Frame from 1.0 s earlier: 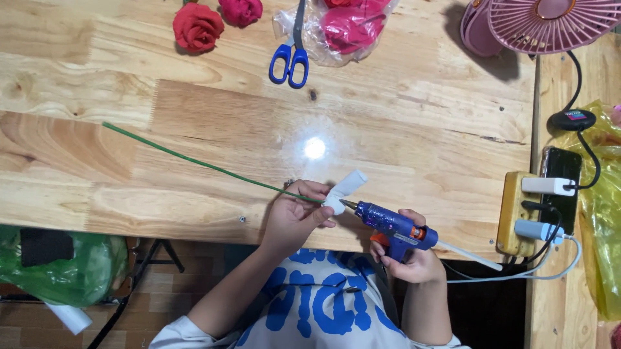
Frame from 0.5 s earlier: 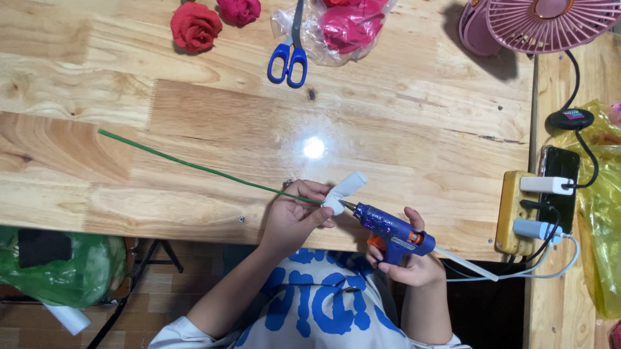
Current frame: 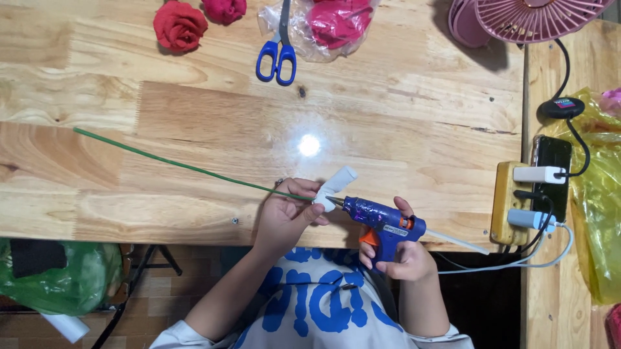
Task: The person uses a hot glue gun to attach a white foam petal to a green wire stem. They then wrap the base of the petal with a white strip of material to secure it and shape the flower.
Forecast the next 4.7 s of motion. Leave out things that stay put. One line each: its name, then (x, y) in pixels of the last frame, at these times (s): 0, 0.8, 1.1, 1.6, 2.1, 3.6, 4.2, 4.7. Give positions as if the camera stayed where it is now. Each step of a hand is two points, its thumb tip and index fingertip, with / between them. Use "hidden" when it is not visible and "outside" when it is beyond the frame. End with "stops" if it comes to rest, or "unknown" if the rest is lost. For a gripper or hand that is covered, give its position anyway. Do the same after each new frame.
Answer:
green wire stem with white foam petal: (215, 174) (234, 234) (236, 235) (234, 248) (233, 245) (221, 190) (233, 246) (236, 233)
left hand: (323, 205)/(313, 199) (332, 212)/(319, 202) stops
right hand: (372, 271)/(397, 198) (367, 230)/(379, 219) (366, 231)/(379, 219) (369, 227)/(376, 221) (368, 229)/(376, 226) (373, 229)/(379, 233) stops

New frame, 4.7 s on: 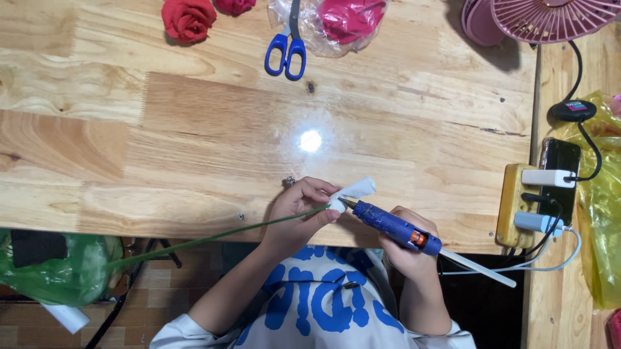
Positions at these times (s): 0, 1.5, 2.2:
green wire stem with white foam petal: (241, 230) (219, 195) (216, 195)
left hand: (340, 211)/(325, 201) (336, 212)/(331, 192) (335, 211)/(333, 188)

